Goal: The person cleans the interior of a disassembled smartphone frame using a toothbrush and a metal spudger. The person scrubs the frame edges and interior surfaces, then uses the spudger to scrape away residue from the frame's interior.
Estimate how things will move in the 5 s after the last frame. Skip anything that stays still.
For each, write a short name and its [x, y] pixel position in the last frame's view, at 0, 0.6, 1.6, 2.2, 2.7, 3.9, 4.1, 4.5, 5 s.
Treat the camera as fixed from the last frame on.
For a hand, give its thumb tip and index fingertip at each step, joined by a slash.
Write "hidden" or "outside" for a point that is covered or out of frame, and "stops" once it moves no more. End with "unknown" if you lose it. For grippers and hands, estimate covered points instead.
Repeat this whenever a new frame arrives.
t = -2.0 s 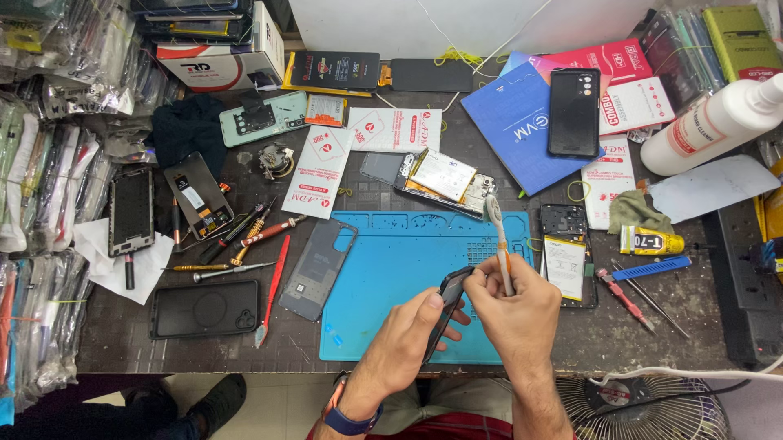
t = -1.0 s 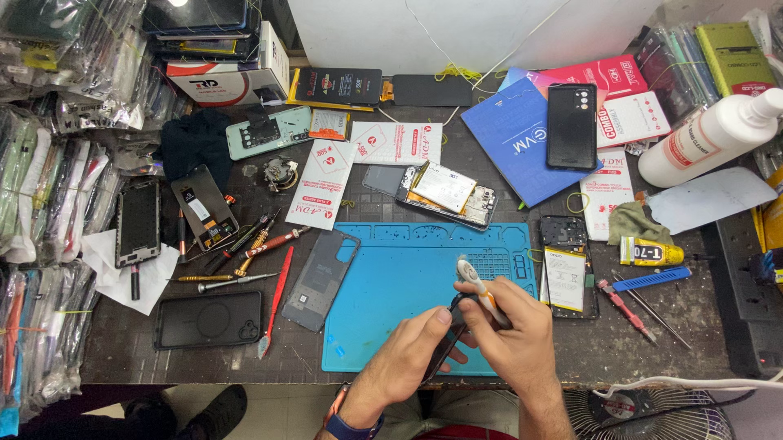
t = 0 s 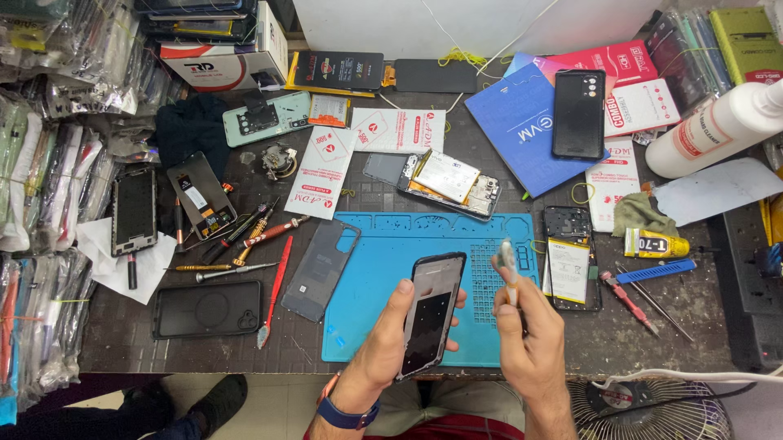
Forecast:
black and silver smartphone frame: [429, 315] [432, 303] [453, 327] [457, 325] [425, 303] [429, 308] [432, 309] [433, 310] [440, 317]
white and orange toothbrush: [511, 291] [464, 326] [495, 302] [498, 300] [477, 346] [487, 344] [472, 349] [466, 325] [468, 322]
left hand: [402, 279]/[454, 281] [403, 277]/[452, 265] [425, 290]/[471, 315] [427, 289]/[477, 313] [386, 272]/[443, 263] [389, 280]/[443, 271] [392, 282]/[443, 269] [399, 283]/[445, 278] [413, 292]/[453, 290]
right hand: [502, 301]/[500, 265] [470, 353]/[467, 310] [499, 341]/[496, 296] [507, 345]/[502, 298] [495, 391]/[478, 342] [495, 383]/[498, 333] [483, 385]/[480, 334] [480, 375]/[474, 321] [484, 377]/[473, 318]

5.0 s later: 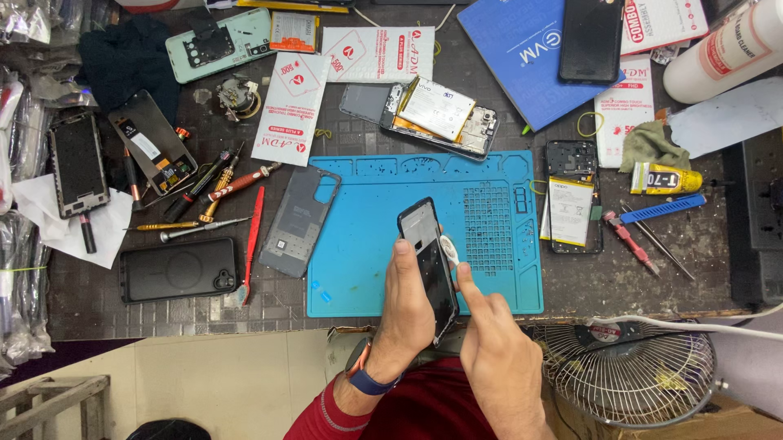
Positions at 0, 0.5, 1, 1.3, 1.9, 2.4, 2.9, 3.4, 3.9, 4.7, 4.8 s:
black and silver smartphone frame: [431, 268] [415, 262] [432, 267] [408, 244] [409, 243] [410, 244] [371, 241] [409, 246] [424, 257] stops
white and orange toothbrush: [461, 275] [475, 304] [466, 289] [621, 228] [704, 207] [709, 216] [690, 200] stops
thin metal spudger: [657, 242] [657, 242] [657, 242] [657, 242] [657, 242] [657, 242] [755, 267] [540, 287] [525, 292] [532, 237] [531, 236]
left hand: [399, 243]/[445, 236] [377, 236]/[425, 223] [400, 244]/[446, 231] [386, 208]/[423, 219] [405, 215]/[418, 218] [405, 219]/[415, 218] [355, 218]/[375, 208] [407, 227]/[414, 218] [427, 252]/[433, 224] [416, 266]/[438, 222] [417, 265]/[431, 234]
right hand: [476, 322]/[466, 264] [481, 331]/[478, 280] [468, 316]/[464, 270] [586, 276]/[614, 238] [692, 284]/[708, 271] [712, 292]/[716, 292] outside/[775, 317] [580, 299]/[586, 293] [525, 309]/[561, 304] [515, 252]/[534, 239] [514, 252]/[535, 238]

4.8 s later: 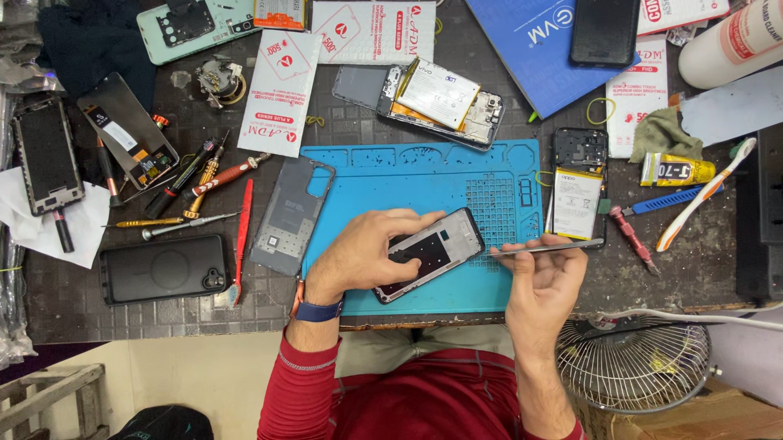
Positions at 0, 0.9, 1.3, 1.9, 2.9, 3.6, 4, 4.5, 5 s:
thin metal spudger: [547, 248] [520, 253] [475, 273] [473, 278] [455, 282] [442, 291] [516, 264] [498, 296] [496, 292]
left hand: [419, 267]/[433, 232] [419, 268]/[433, 230] [419, 267]/[432, 231] [419, 268]/[443, 215] [418, 268]/[434, 226] [417, 267]/[441, 215] [417, 264]/[441, 211] stops
right hand: [521, 251]/[544, 238] [494, 262]/[513, 249] [454, 282]/[471, 266] [452, 285]/[467, 269] [439, 288]/[451, 275] [422, 296]/[431, 286] [499, 255]/[509, 251] [496, 281]/[489, 277] [494, 283]/[488, 279]

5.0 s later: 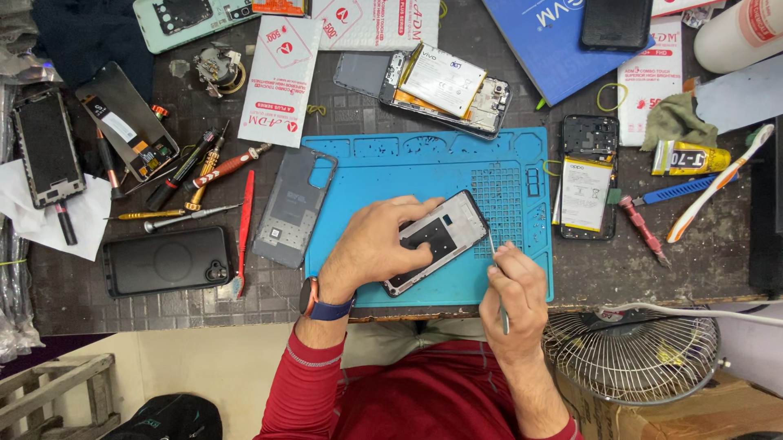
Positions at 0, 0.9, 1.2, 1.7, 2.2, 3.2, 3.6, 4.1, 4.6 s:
black and silver smartphone frame: [434, 243] [435, 242] [435, 242] [435, 242] [434, 246] [428, 245] [427, 247] [394, 266] [395, 269]
thin metal spudger: [499, 284] [496, 285] [500, 286] [496, 286] [500, 285] [493, 265] [497, 276] [495, 308] [493, 320]
left hand: [429, 249]/[440, 201] [440, 232]/[444, 203] [439, 233]/[441, 209] [442, 232]/[445, 198] [441, 235]/[445, 204] [437, 236]/[442, 209] [436, 236]/[446, 208] [411, 250]/[426, 235] [411, 254]/[417, 230]
right hand: [499, 274]/[492, 271] [492, 270]/[490, 273] [494, 264]/[492, 268] [491, 270]/[490, 274] [496, 259]/[494, 266] [482, 235]/[482, 243] [486, 253]/[488, 256] [470, 286]/[485, 282] [466, 294]/[483, 295]

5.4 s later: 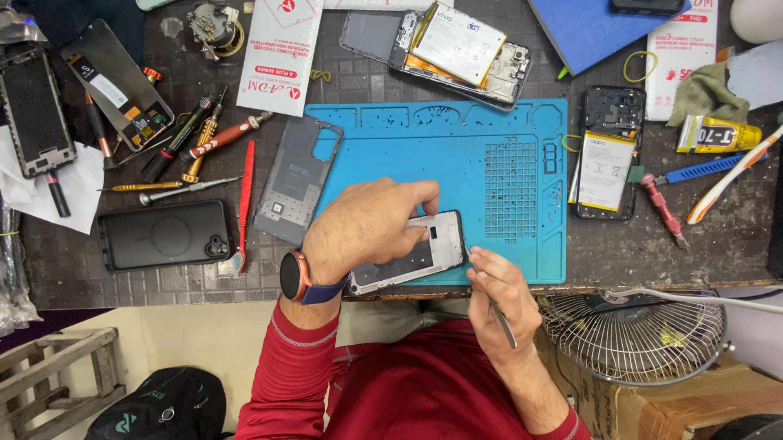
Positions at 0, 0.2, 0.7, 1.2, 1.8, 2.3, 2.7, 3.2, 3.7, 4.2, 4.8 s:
black and silver smartphone frame: [405, 253] [408, 252] [408, 251] [409, 253] [407, 251] [407, 251] [408, 250] [405, 250] [425, 248] [410, 240] [407, 247]
thin metal spudger: [494, 306] [494, 302] [491, 301] [491, 297] [490, 293] [488, 280] [502, 280] [490, 287] [502, 278] [522, 275] [508, 275]
left hand: [425, 233]/[425, 211] [426, 234]/[424, 212] [426, 233]/[424, 208] [423, 233]/[422, 211] [424, 231]/[421, 206] [423, 231]/[421, 206] [422, 232]/[421, 207] [425, 235]/[426, 211] [363, 318]/[421, 205] [432, 262]/[423, 199] [433, 275]/[422, 220]
right hand: [473, 268]/[482, 271] [470, 264]/[484, 269] [470, 261]/[481, 264] [471, 255]/[479, 261] [467, 251]/[476, 259] [466, 242]/[476, 251] [467, 241]/[488, 251] [456, 250]/[477, 260] [463, 244]/[486, 252] [479, 254]/[494, 247] [477, 254]/[488, 247]

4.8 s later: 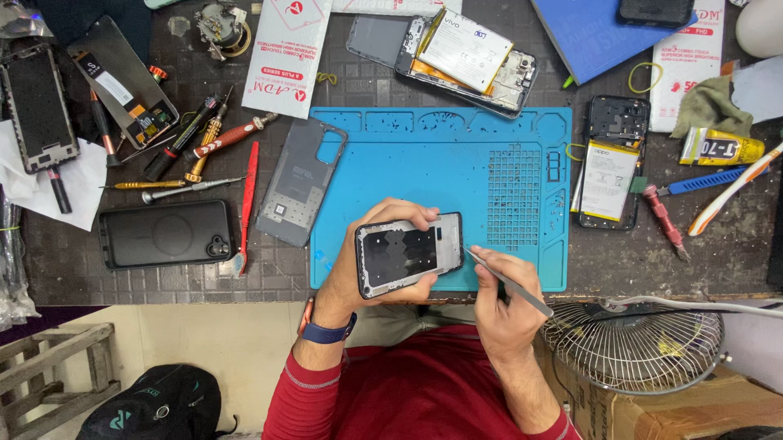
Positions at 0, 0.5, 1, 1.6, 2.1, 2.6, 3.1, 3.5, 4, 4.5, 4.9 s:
black and silver smartphone frame: [411, 253] [411, 252] [410, 252] [410, 252] [411, 251] [413, 253] [411, 253] [410, 253] [408, 241] [405, 224] [413, 225]
thin metal spudger: [510, 284] [509, 286] [502, 298] [499, 274] [505, 276] [505, 253] [507, 283] [509, 242] [507, 246] [509, 244] [505, 260]
left hand: [437, 282]/[427, 227] [434, 279]/[427, 226] [437, 280]/[429, 225] [437, 280]/[429, 225] [436, 278]/[429, 224] [437, 279]/[430, 225] [439, 278]/[430, 224] [437, 279]/[430, 225] [434, 270]/[426, 217] [427, 250]/[419, 202] [424, 252]/[432, 203]
right hand: [480, 262]/[491, 256] [481, 265]/[492, 262] [474, 267]/[483, 268] [475, 248]/[483, 249] [475, 245]/[484, 244] [479, 239]/[486, 238] [478, 262]/[483, 259] [478, 223]/[483, 220] [474, 223]/[481, 222] [475, 224]/[477, 223] [463, 252]/[471, 245]

